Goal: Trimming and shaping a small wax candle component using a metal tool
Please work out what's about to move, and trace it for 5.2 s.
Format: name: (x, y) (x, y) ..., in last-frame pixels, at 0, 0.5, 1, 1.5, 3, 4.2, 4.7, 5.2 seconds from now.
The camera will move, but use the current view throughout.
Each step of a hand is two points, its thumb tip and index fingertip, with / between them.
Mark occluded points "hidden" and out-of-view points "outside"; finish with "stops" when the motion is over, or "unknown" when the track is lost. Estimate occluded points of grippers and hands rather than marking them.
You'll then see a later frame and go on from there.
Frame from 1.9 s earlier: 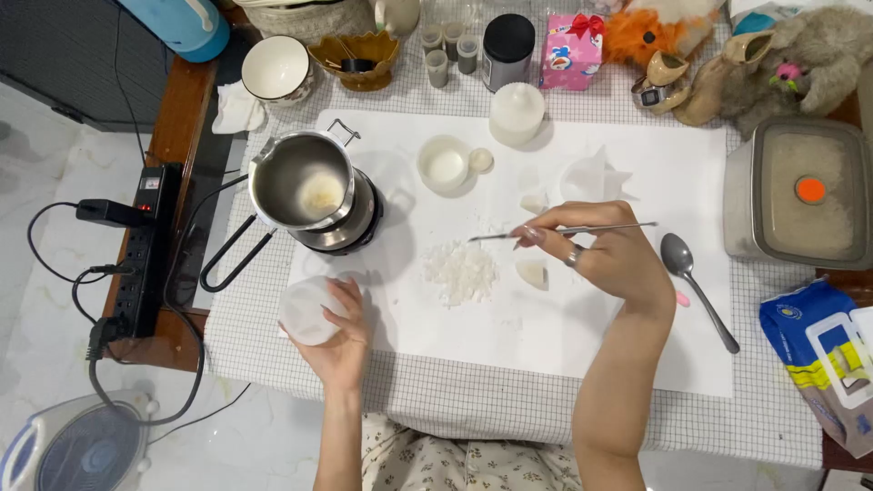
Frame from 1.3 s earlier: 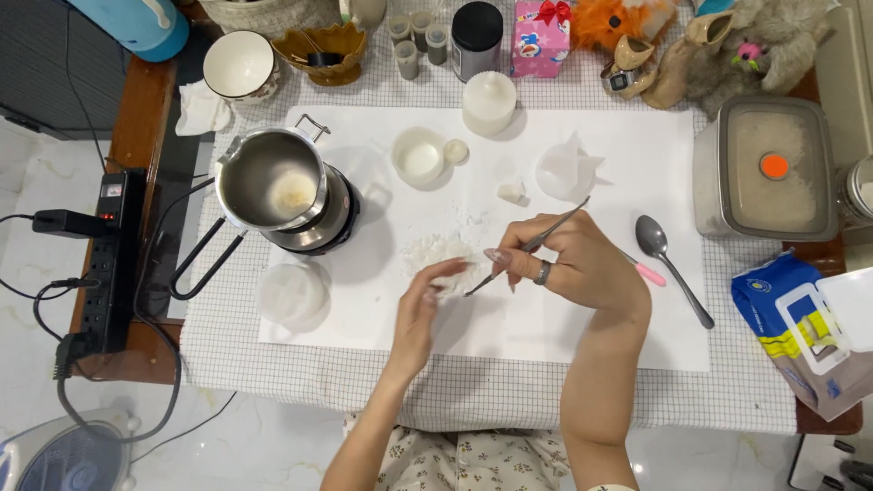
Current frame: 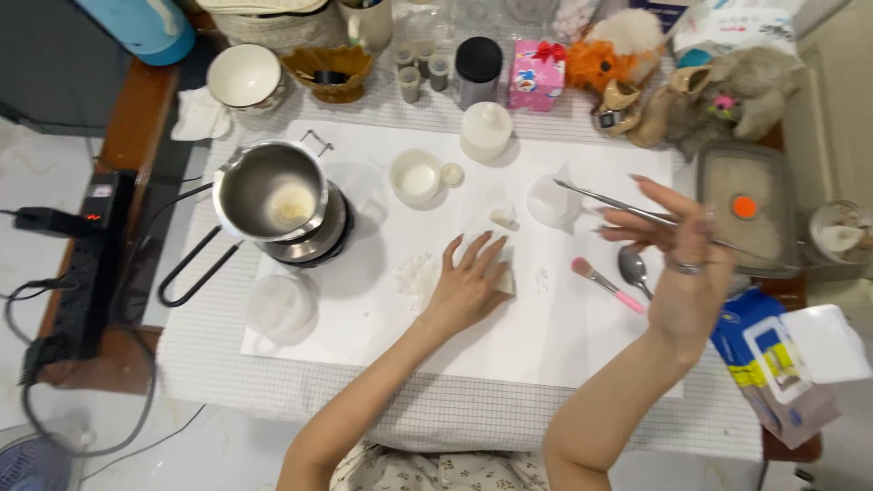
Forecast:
thin metal sculpting tool: (657, 220) (669, 198) (550, 219) (466, 248) (456, 246) stops
larger white wax piece: (503, 280) (451, 187) (415, 194) (382, 181) (374, 188) (383, 170) (379, 177) (368, 176)
left hand: (509, 296)/(502, 268) (484, 203)/(469, 163) (465, 234)/(455, 189) (433, 221)/(418, 175) (434, 240)/(400, 193) (430, 222)/(405, 172) (429, 225)/(398, 181) (422, 224)/(387, 183)
right hand: (700, 214)/(642, 185) (646, 343)/(694, 144) (544, 228)/(577, 213) (475, 251)/(463, 239) (463, 244)/(455, 238) (471, 240)/(463, 231) (469, 244)/(461, 235) (464, 241)/(457, 233)

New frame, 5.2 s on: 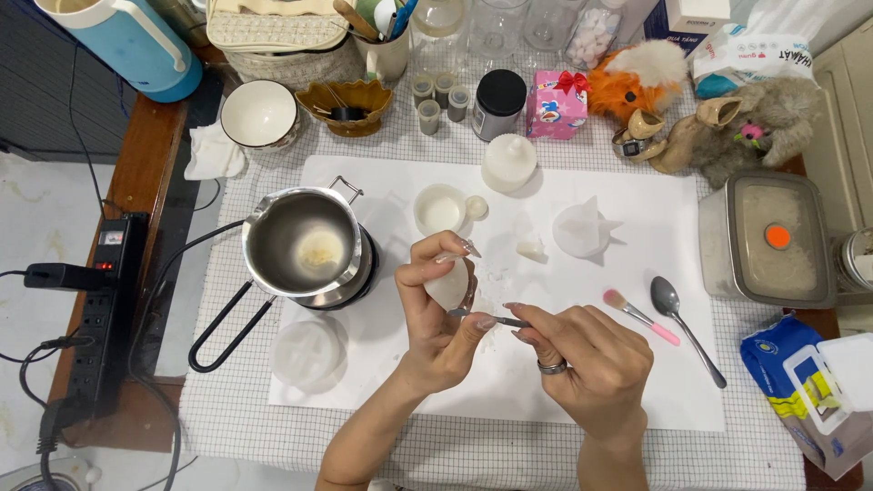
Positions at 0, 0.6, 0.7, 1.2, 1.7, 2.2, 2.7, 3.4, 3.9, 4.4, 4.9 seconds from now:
larger white wax piece: (447, 284) (446, 284) (446, 284) (446, 290) (446, 293) (445, 297) (445, 298) (443, 300) stops
left hand: (487, 311)/(449, 269) (484, 313)/(446, 271) (487, 316)/(448, 271) (488, 317)/(447, 277) (489, 319)/(446, 281) (493, 320)/(447, 283) (491, 317)/(447, 284) (492, 315)/(446, 285) (491, 314)/(447, 284) (491, 314)/(447, 287) (490, 313)/(449, 292)
right hand: (527, 322)/(515, 309) (530, 310)/(514, 307) (524, 316)/(515, 307) (527, 316)/(516, 309) (527, 315)/(515, 308) (529, 313)/(516, 309) (528, 312)/(517, 308) (527, 312)/(517, 308) (528, 309)/(515, 303) (532, 308)/(518, 304) (537, 307)/(518, 304)

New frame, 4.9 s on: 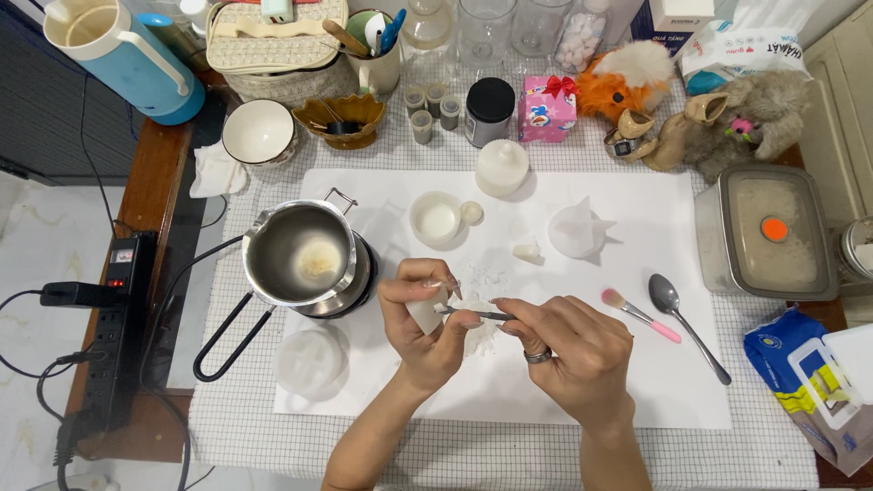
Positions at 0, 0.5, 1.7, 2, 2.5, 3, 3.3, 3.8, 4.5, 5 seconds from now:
thin metal sculpting tool: (510, 316) (510, 316) (511, 314) (511, 315) (525, 318) (545, 313) (539, 314) (555, 320) (627, 364) (612, 378)
larger white wax piece: (427, 310) (427, 313) (423, 316) (422, 316) (442, 325) (411, 306) (424, 317) (410, 333) (439, 400) (472, 397)
left hand: (471, 314)/(432, 295) (472, 312)/(433, 297) (471, 308)/(434, 299) (467, 307)/(435, 300) (488, 316)/(458, 300) (456, 302)/(450, 283) (482, 309)/(475, 283) (461, 310)/(461, 310) (489, 377)/(484, 383) (512, 375)/(505, 380)
right hand: (522, 307)/(502, 304) (513, 306)/(503, 304) (519, 304)/(501, 303) (511, 304)/(501, 303) (534, 313)/(520, 308) (550, 311)/(540, 299) (544, 308)/(535, 299) (558, 324)/(554, 306) (632, 372)/(612, 348) (593, 380)/(613, 365)

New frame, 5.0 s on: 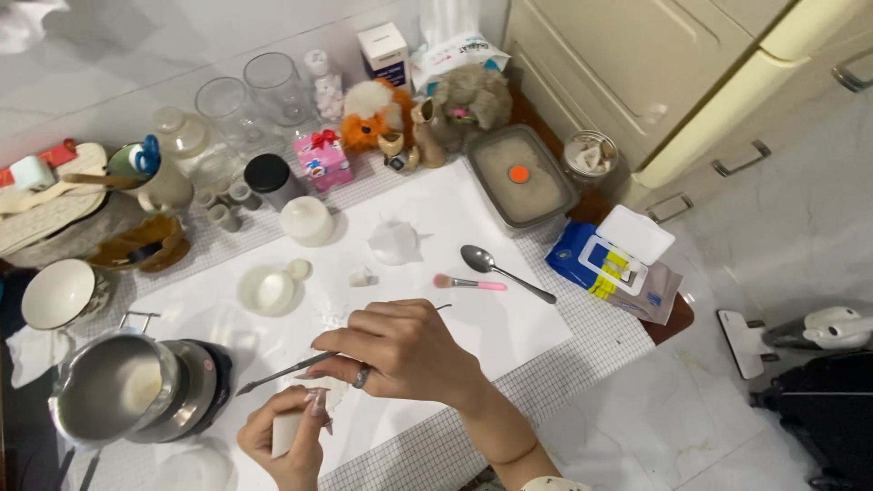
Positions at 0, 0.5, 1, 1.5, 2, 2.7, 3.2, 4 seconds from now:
thin metal sculpting tool: (325, 356) (319, 360) (338, 344) (335, 299) (352, 279) (303, 380) (305, 369) (296, 383)
larger white wax piece: (285, 432) (288, 439) (194, 481) outside outside (170, 429) (224, 368) (208, 388)
left hand: (319, 394)/(318, 401) (335, 404)/(330, 409) (232, 435)/(231, 440) outside (8, 306)/(3, 314) (140, 446)/(206, 391) (274, 375)/(236, 337) (252, 396)/(224, 356)
right hand: (306, 365)/(323, 345) (301, 364)/(306, 357) (323, 344)/(321, 348) (327, 300)/(328, 297) (344, 285)/(346, 280) (301, 391)/(292, 364) (307, 369)/(293, 355) (298, 383)/(290, 366)

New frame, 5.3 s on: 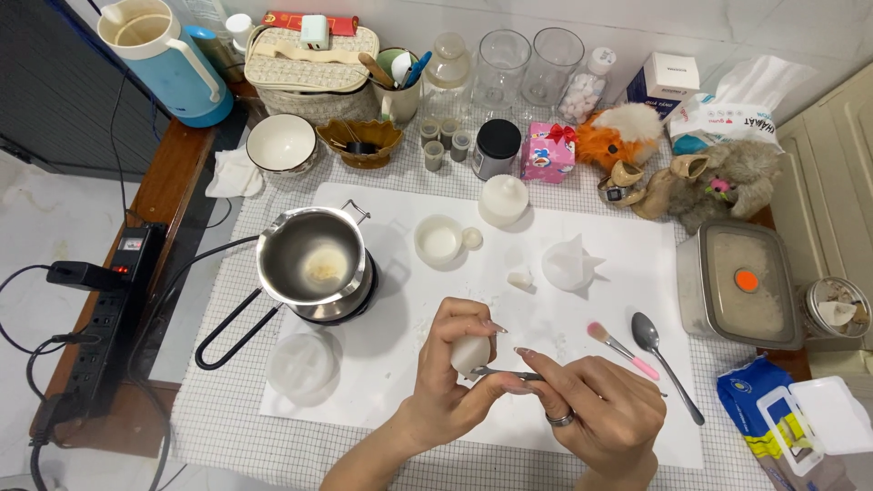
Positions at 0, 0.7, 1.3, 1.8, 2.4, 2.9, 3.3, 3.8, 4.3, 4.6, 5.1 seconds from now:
thin metal sculpting tool: (537, 376) (536, 376) (535, 373) (533, 370) (531, 367) (532, 367) (533, 366) (533, 361) (549, 338) (560, 340) (554, 330)
larger white wax piece: (471, 353) (469, 360) (467, 365) (462, 370) (459, 372) (458, 373) (457, 375) (455, 369) (468, 344) (472, 350) (453, 324)
left hand: (522, 380)/(493, 334) (522, 380)/(492, 338) (522, 375)/(490, 345) (519, 368)/(488, 350) (504, 369)/(477, 345) (503, 367)/(478, 343) (504, 366)/(482, 347) (500, 357)/(479, 345) (513, 335)/(504, 320) (514, 331)/(517, 314) (494, 303)/(497, 308)
right hand: (536, 378)/(532, 353) (533, 380)/(531, 349) (533, 380)/(530, 347) (531, 379)/(527, 346) (522, 373)/(524, 343) (521, 373)/(524, 343) (522, 372)/(527, 342) (521, 365)/(525, 338) (540, 333)/(542, 317) (554, 337)/(556, 322) (548, 321)/(553, 308)

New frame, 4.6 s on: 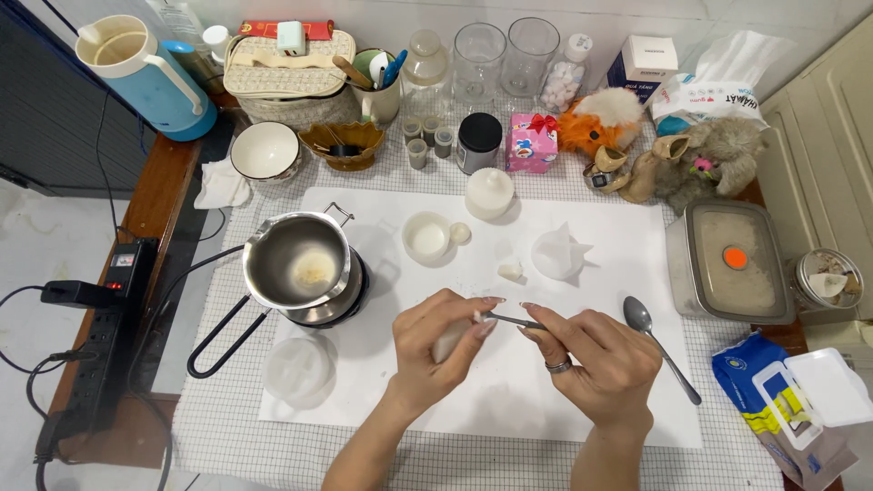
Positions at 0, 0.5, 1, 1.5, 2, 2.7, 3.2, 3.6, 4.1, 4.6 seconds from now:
thin metal sculpting tool: (537, 326) (534, 317) (553, 306) (564, 307) (560, 341) (515, 344) (509, 348) stops
larger white wax piece: (449, 341) (431, 317) (311, 178) (235, 91) (453, 290) (461, 312) (456, 317) (458, 321) stops
left hand: (489, 320)/(491, 303) (469, 294)/(473, 298) (254, 113)/(249, 118) (246, 89)/(236, 88) (441, 302)/(464, 269) (497, 335)/(484, 291) (488, 336)/(477, 294) (492, 346)/(475, 298) (495, 349)/(471, 305) (496, 347)/(468, 306)
right hand: (531, 324)/(532, 309) (527, 309)/(531, 295) (551, 303)/(553, 284) (559, 306)/(559, 287) (558, 340)/(555, 321) (514, 347)/(510, 322) stops

